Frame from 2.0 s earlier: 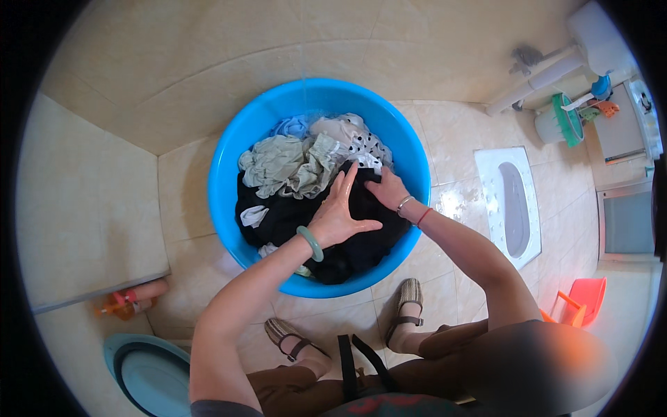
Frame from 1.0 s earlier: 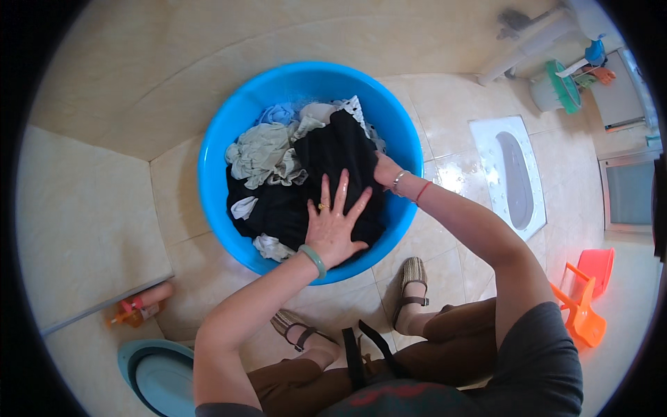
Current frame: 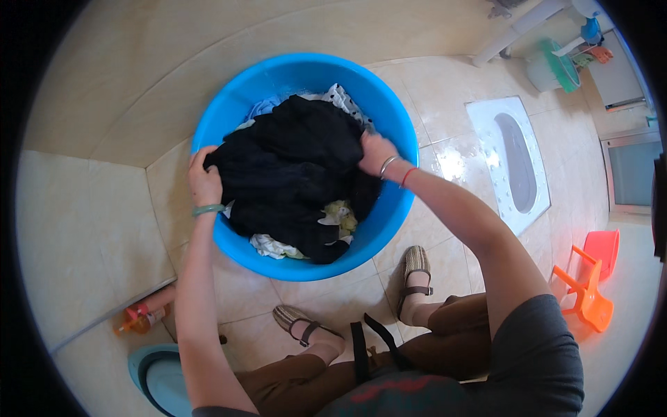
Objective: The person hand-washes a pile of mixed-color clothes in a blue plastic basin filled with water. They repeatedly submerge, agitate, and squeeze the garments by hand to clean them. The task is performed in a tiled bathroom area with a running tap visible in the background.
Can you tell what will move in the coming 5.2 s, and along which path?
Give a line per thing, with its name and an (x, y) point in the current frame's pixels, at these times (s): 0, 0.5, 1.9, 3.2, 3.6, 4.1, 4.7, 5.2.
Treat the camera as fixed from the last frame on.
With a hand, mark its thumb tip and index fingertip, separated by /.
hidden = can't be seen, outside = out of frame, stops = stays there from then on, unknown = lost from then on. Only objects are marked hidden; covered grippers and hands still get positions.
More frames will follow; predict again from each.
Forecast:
black garment: (292, 162) (295, 165) (259, 171) (293, 191) (282, 195) (291, 206) (292, 205) (317, 205)
white and yellow clothes: (339, 217) (335, 220) (334, 141) (339, 143) (349, 113) (348, 159) (338, 123) (335, 122)
left hand: (210, 168)/(214, 147) (219, 169)/(218, 146) (238, 177)/(242, 165) (286, 136)/(278, 112) (348, 198)/(350, 176) (350, 251)/(360, 229) (362, 232)/(375, 204) (304, 241)/(305, 218)
right hand: (363, 156)/(364, 136) (339, 227)/(341, 214) outside/(344, 16) (354, 131)/(348, 94) (376, 93)/(365, 62) (359, 164)/(348, 141) (339, 137)/(333, 122) (346, 180)/(342, 171)

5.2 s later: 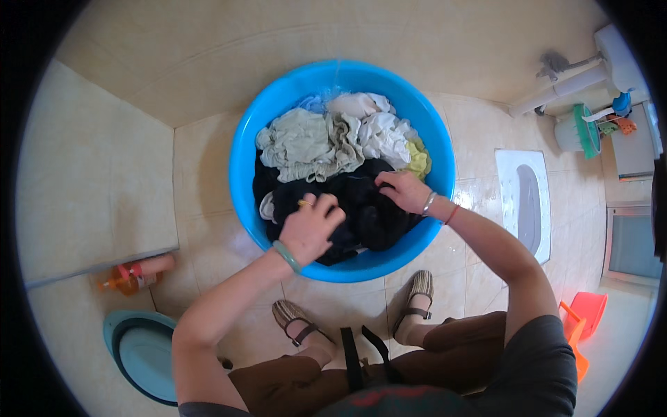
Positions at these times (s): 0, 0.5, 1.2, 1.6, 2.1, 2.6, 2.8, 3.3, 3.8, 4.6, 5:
black garment: (349, 211) (328, 208) (329, 214) (325, 209) (328, 213) (344, 196) (347, 202) (338, 216) (349, 220) (342, 219) (349, 212)
black buttoned garment: hidden hidden hidden hidden hidden hidden hidden (269, 191) (269, 191) (280, 188) (304, 216)
left hand: (328, 242)/(337, 221) (360, 263)/(369, 248) (366, 244)/(375, 233) (300, 222)/(281, 191) (284, 210)/(287, 185) (302, 174)/(316, 155) (288, 195)/(304, 172) (325, 221)/(318, 197) (326, 176)/(317, 175) (277, 225)/(285, 210) (298, 260)/(310, 261)
right hand: (380, 194)/(378, 185) (359, 216)/(347, 192) (354, 184)/(359, 186) (344, 246)/(328, 217) (373, 237)/(361, 230) (383, 130)/(360, 123) (389, 156)/(373, 148) (341, 234)/(330, 201) (334, 178)/(342, 167) (333, 189)/(323, 184) (339, 167)/(327, 162)

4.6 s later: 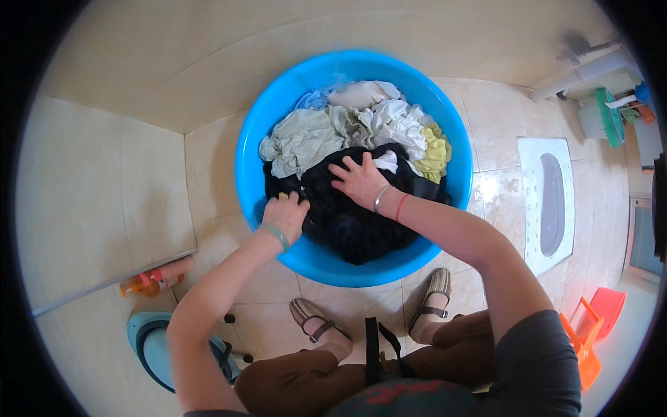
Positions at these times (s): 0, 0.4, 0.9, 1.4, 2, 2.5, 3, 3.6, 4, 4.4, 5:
black garment: (360, 217) (366, 210) (372, 210) (373, 211) (376, 211) (363, 225) (355, 221) (358, 214) (366, 221) (358, 216) (356, 219)
black buttoned garment: (292, 190) (314, 221) (306, 210) (306, 201) (227, 171) (308, 190) (302, 192) (287, 181) (291, 172) (288, 166) (295, 180)
left hand: (293, 224)/(301, 209) (312, 262)/(324, 263) (293, 194)/(299, 185) (267, 195)/(273, 181) (149, 168)/(149, 131) (300, 182)/(287, 160) (299, 167)/(303, 138) (252, 132)/(259, 118) (322, 191)/(314, 161) (313, 179)/(309, 150) (300, 165)/(284, 151)
right hand: (350, 186)/(339, 180) (354, 163)/(342, 159) (362, 159)/(354, 150) (361, 160)/(353, 151) (364, 160)/(354, 151) (353, 214)/(341, 202) (328, 171)/(325, 161) (365, 192)/(348, 170) (335, 195)/(330, 187) (328, 180)/(324, 172) (343, 195)/(336, 185)

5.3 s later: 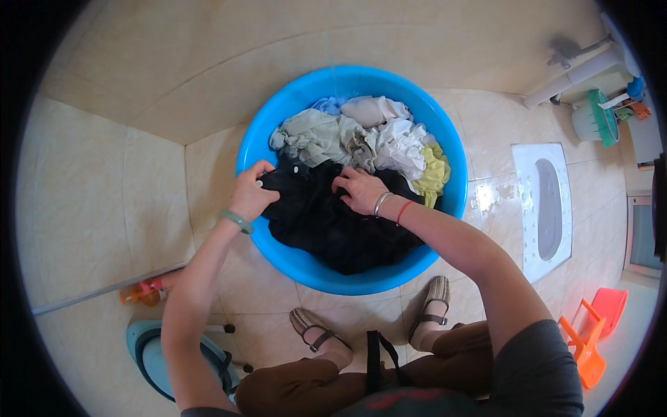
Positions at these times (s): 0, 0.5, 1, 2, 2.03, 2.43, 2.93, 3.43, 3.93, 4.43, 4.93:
black garment: (356, 229) (348, 230) (365, 240) (359, 224) (359, 225) (354, 217) (350, 216) (359, 240) (358, 227) (346, 230) (346, 230)
white and yellow clothes: (411, 154) (411, 154) (411, 154) (409, 177) (408, 176) (408, 178) (424, 179) stops
black buttoned garment: (292, 196) (279, 185) (285, 185) stops
small white sock: (369, 192) (369, 192) (369, 192) (369, 192) (369, 192) (369, 192) (369, 192) (362, 204) (375, 193) (388, 211) (388, 211)
left hand: (275, 194)/(271, 175) (256, 212)/(261, 204) (309, 186)/(299, 156) (388, 265)/(406, 227) (385, 267)/(406, 232) (388, 255)/(405, 224) (373, 259)/(389, 248) (341, 230)/(347, 223) (327, 253)/(330, 249) (330, 152)/(329, 131) (337, 163)/(331, 150)
right hand: (343, 200)/(336, 191) (344, 200)/(336, 190) (328, 215)/(317, 193) (410, 203)/(404, 164) (411, 201)/(404, 164) (403, 191)/(403, 159) (390, 240)/(396, 233) (371, 206)/(369, 193) (386, 185)/(389, 184) (336, 158)/(336, 122) (350, 176)/(340, 151)

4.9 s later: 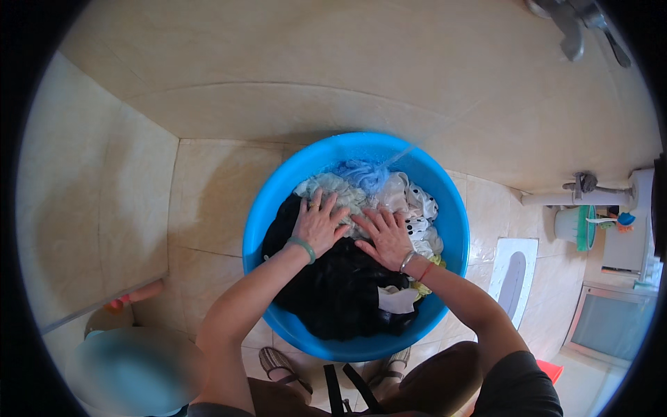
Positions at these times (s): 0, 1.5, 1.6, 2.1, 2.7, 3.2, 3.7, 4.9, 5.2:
small white sock: (397, 299) (397, 299) (397, 299) (388, 287) (392, 306) stops
pale green garment: (331, 198) (347, 205) (347, 213) (356, 243) (332, 222) (336, 227) (363, 221) (340, 208) (342, 212)
left hand: (347, 225)/(344, 209) (310, 187)/(303, 192) (299, 186)/(296, 192) (335, 250)/(332, 238) (353, 221)/(319, 179) (316, 221)/(323, 211) (334, 226)/(343, 230) (342, 196)/(340, 183) (343, 187)/(338, 185)
right hand: (358, 242)/(355, 215) (384, 246)/(384, 217) (387, 284)/(383, 249) (384, 293)/(383, 276) (371, 235)/(372, 216) (376, 231)/(373, 215) (380, 233)/(385, 209) (340, 209)/(346, 190) (343, 204)/(348, 190)

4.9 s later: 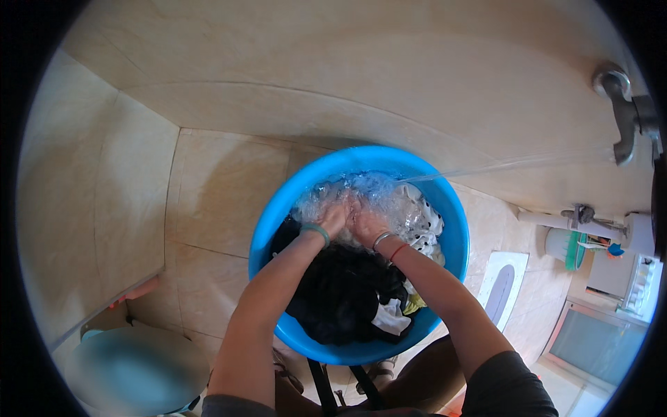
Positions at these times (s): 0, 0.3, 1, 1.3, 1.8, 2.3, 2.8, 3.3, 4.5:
black garment: (336, 297) (336, 297) (336, 297) (336, 297) (337, 275) (343, 276) (341, 312) (347, 307) (331, 284)
white and yellow clothes: (425, 266) (425, 266) (421, 275) (414, 275) (413, 277) (417, 260) (413, 264) (417, 247) (427, 264)
small white sock: (391, 318) (391, 318) (391, 318) (391, 318) (380, 321) (372, 326) (369, 287) (374, 287) (373, 292)
pale green garment: (344, 214) (346, 218) (360, 221) (357, 218) (348, 214) (348, 214) (348, 214) (348, 214) (320, 207)
left hand: (347, 202)/(345, 188) (349, 193)/(343, 189) (348, 190)/(344, 183) (342, 194)/(338, 184) (376, 313)/(382, 287) (364, 323)/(375, 298) (367, 275)/(365, 268) (367, 283)/(382, 264) (359, 308)/(383, 298)
right hand: (343, 214)/(350, 194) (346, 209)/(351, 194) (382, 247)/(395, 218) (375, 228)/(379, 207) (384, 230)/(395, 199) (377, 291)/(371, 277) (360, 271)/(355, 261) (364, 254)/(362, 247) (341, 207)/(348, 196)

